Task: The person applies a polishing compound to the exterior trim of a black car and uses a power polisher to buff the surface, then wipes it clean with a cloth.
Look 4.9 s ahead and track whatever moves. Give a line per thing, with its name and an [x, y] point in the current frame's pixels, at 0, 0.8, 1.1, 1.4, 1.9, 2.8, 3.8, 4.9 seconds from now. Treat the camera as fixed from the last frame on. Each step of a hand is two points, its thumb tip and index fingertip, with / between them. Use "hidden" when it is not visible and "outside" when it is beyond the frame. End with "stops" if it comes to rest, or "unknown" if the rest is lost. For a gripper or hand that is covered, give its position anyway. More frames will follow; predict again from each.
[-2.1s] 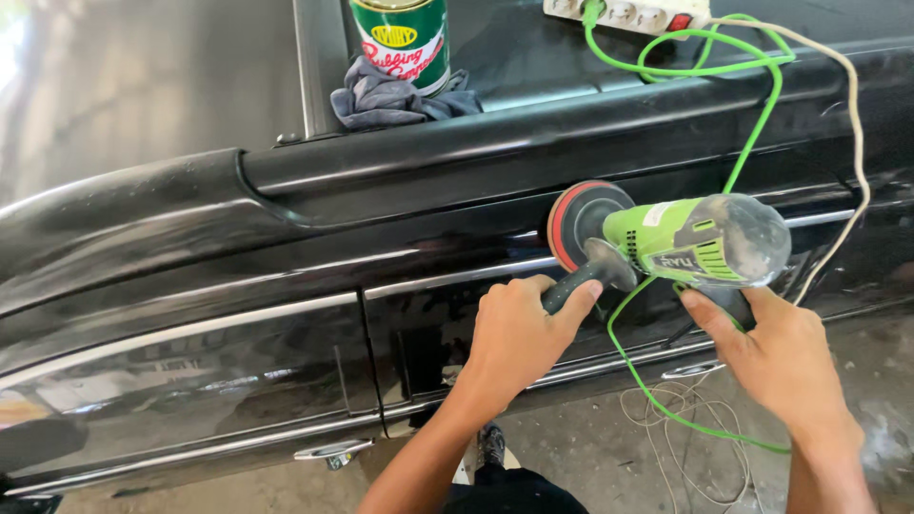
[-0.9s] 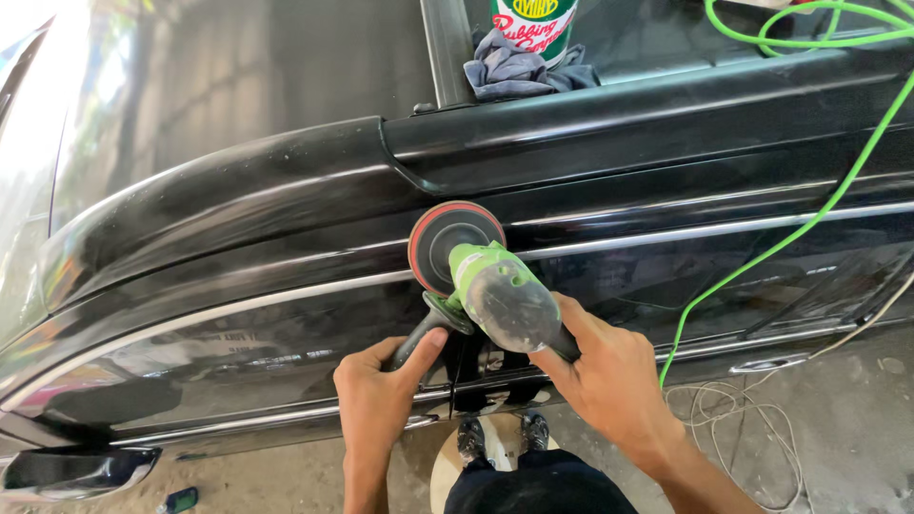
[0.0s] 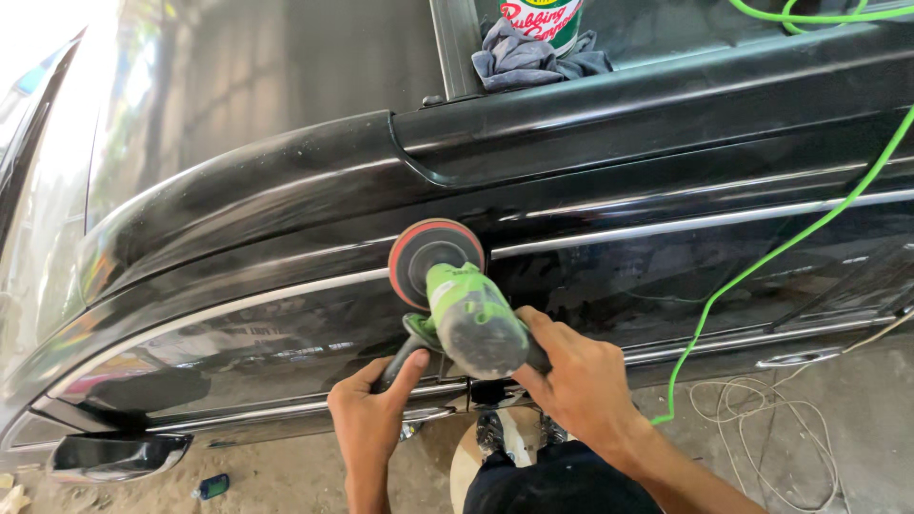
green electric polisher: [460, 304] [642, 303] [712, 300] [710, 289] [495, 290] [763, 230] [909, 207] [800, 279]
left hand: [421, 354]/[406, 357] [593, 345]/[556, 347] [664, 332]/[615, 336] [653, 320]/[605, 325] [448, 335]/[427, 337] [677, 277]/[660, 291] [827, 242]/[797, 259] [754, 307]/[698, 309]
right hand: [510, 367]/[522, 307] [667, 371]/[683, 352] [721, 364]/[734, 355] [713, 353]/[728, 337] [544, 359]/[557, 296] [781, 301]/[825, 304] outside [798, 339]/[810, 321]

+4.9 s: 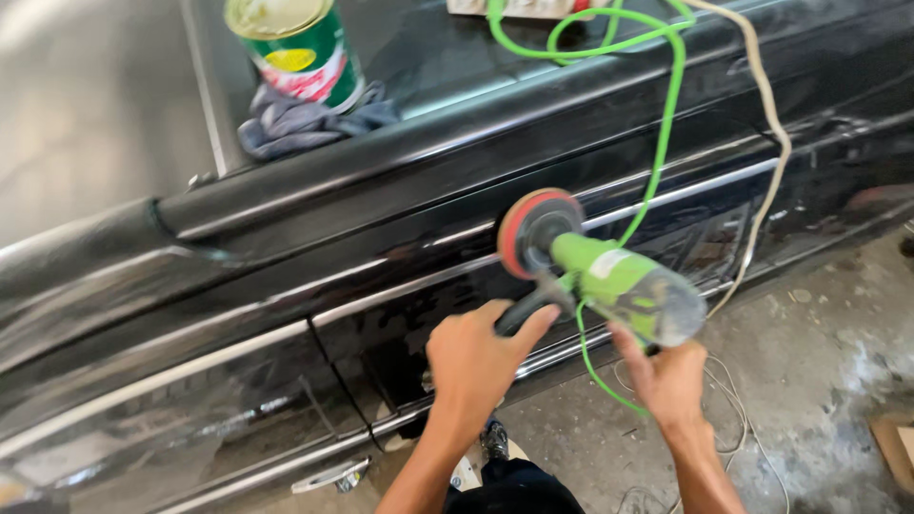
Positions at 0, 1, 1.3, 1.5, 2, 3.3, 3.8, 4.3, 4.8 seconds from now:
green electric polisher: [600, 274] [307, 346] [260, 362] [225, 376] [199, 388] [160, 397] [147, 395] [198, 378] [136, 383]
left hand: [553, 313]/[517, 320] [264, 396]/[234, 433] [226, 412]/[203, 444] [196, 425]/[180, 451] [177, 438]/[161, 464] [136, 447]/[134, 472] [121, 447]/[122, 465] [165, 430]/[152, 461] [112, 440]/[113, 486]
right hand: [616, 328]/[626, 308] [339, 395]/[350, 351] [302, 406]/[297, 362] [271, 412]/[259, 372] [252, 426]/[236, 382] [219, 435]/[190, 392] [212, 432]/[187, 385] [235, 420]/[230, 377] [174, 434]/[184, 378]

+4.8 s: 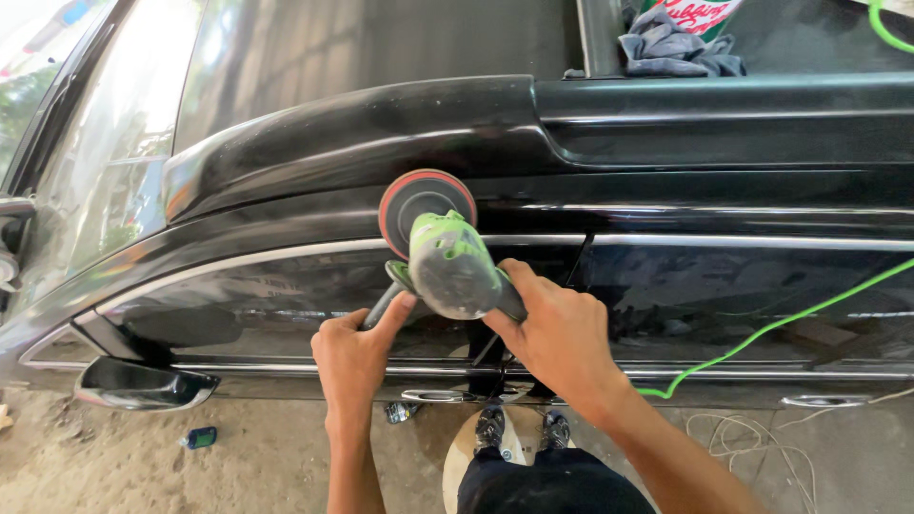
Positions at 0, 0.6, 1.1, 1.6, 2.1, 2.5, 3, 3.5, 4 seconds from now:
green electric polisher: [446, 254] [529, 245] [720, 255] [562, 245] [648, 228] [789, 237] outside outside outside
left hand: [408, 297]/[380, 337] [483, 287]/[433, 338] [669, 288]/[592, 316] [516, 284]/[466, 325] [576, 270]/[527, 306] [712, 275]/[654, 292] [871, 278]/[782, 291] outside/[890, 279] [895, 275]/[809, 277]
right hand: [484, 311]/[503, 264] [568, 305]/[593, 269] [735, 322]/[768, 317] [607, 299]/[634, 264] [700, 302]/[729, 249] [827, 316]/[865, 271] outside outside outside

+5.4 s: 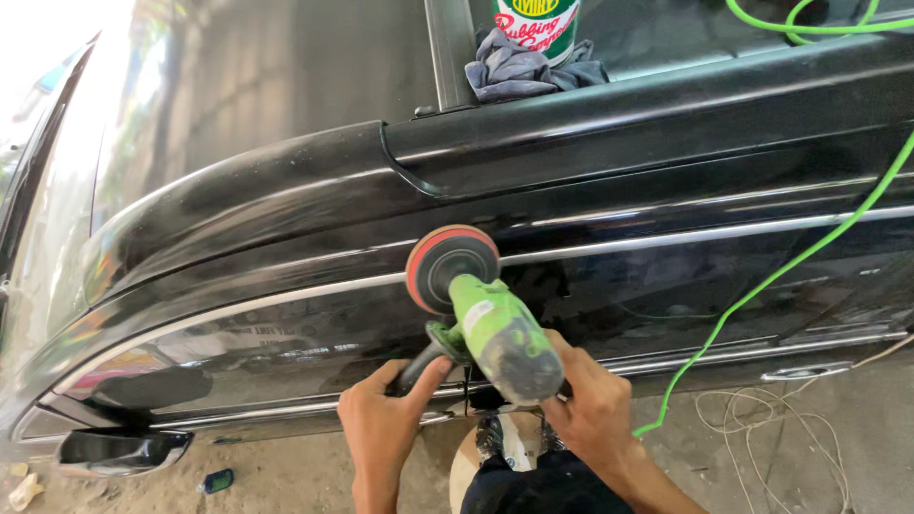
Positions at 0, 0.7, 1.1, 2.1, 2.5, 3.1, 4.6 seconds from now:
green electric polisher: [488, 317] [641, 311] [774, 307] outside outside outside [667, 246]
left hand: [443, 363]/[418, 366] [587, 340]/[540, 347] [720, 325]/[652, 317] [849, 288]/[758, 295] [874, 237]/[772, 268] [883, 226]/[781, 266] [605, 297]/[562, 319]
right hand: [534, 380]/[548, 331] [655, 375]/[673, 355] [760, 370]/[779, 361] [900, 346]/outside outside outside [717, 316]/[750, 280]

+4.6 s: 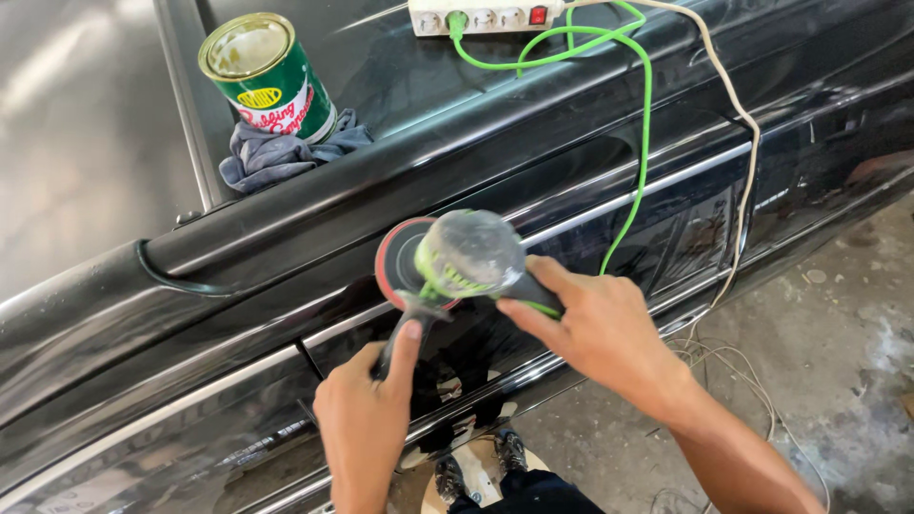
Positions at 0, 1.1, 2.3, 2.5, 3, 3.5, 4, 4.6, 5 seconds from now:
green electric polisher: [454, 258] [558, 309] [515, 293] [466, 314] [328, 360] [367, 302] [342, 363] [417, 338] [273, 405]
left hand: [413, 323]/[399, 352] [512, 350]/[475, 352] [461, 345]/[429, 361] [412, 367]/[384, 378] [284, 422]/[276, 441] [322, 384]/[324, 396] [312, 432]/[300, 439] [353, 397]/[336, 408] [231, 469]/[219, 475]
right hand: [505, 308]/[528, 267] [601, 361]/[618, 323] [543, 350]/[555, 328] [501, 370]/[513, 343] [369, 411]/[377, 357] [413, 350]/[445, 319] [411, 398]/[399, 348] [456, 383]/[461, 355] [323, 445]/[319, 400]

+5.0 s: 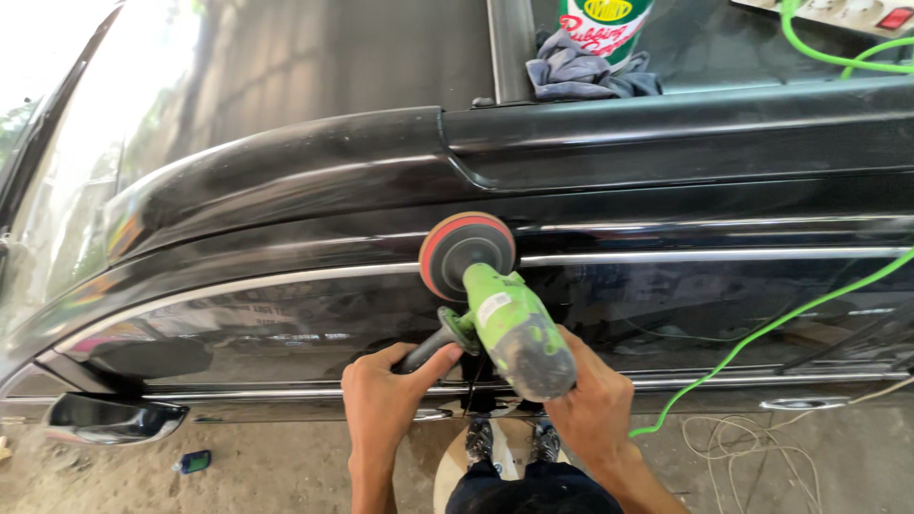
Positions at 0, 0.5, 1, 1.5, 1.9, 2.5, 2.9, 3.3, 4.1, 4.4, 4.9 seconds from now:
green electric polisher: [503, 311] [403, 320] [593, 301] [448, 299] [422, 278] [654, 248] [846, 252] [890, 256] [439, 257] [398, 255] [632, 235]
left hand: [453, 350]/[425, 350] [363, 360]/[347, 367] [530, 332]/[488, 336] [400, 341]/[375, 342] [380, 329]/[363, 342] [574, 304]/[553, 297] [747, 296]/[707, 280] [779, 293]/[752, 268] [379, 321]/[369, 311] [347, 324]/[342, 318] [541, 290]/[526, 283]
right hand: [540, 367]/[554, 326] [445, 375]/[457, 323] [605, 363]/[622, 350] [482, 362]/[506, 312] [476, 345]/[493, 289] [702, 328]/[736, 285] [873, 335]/outside [890, 332]/outside [477, 327]/[499, 274] [451, 319]/[468, 268] [672, 313]/[708, 274]

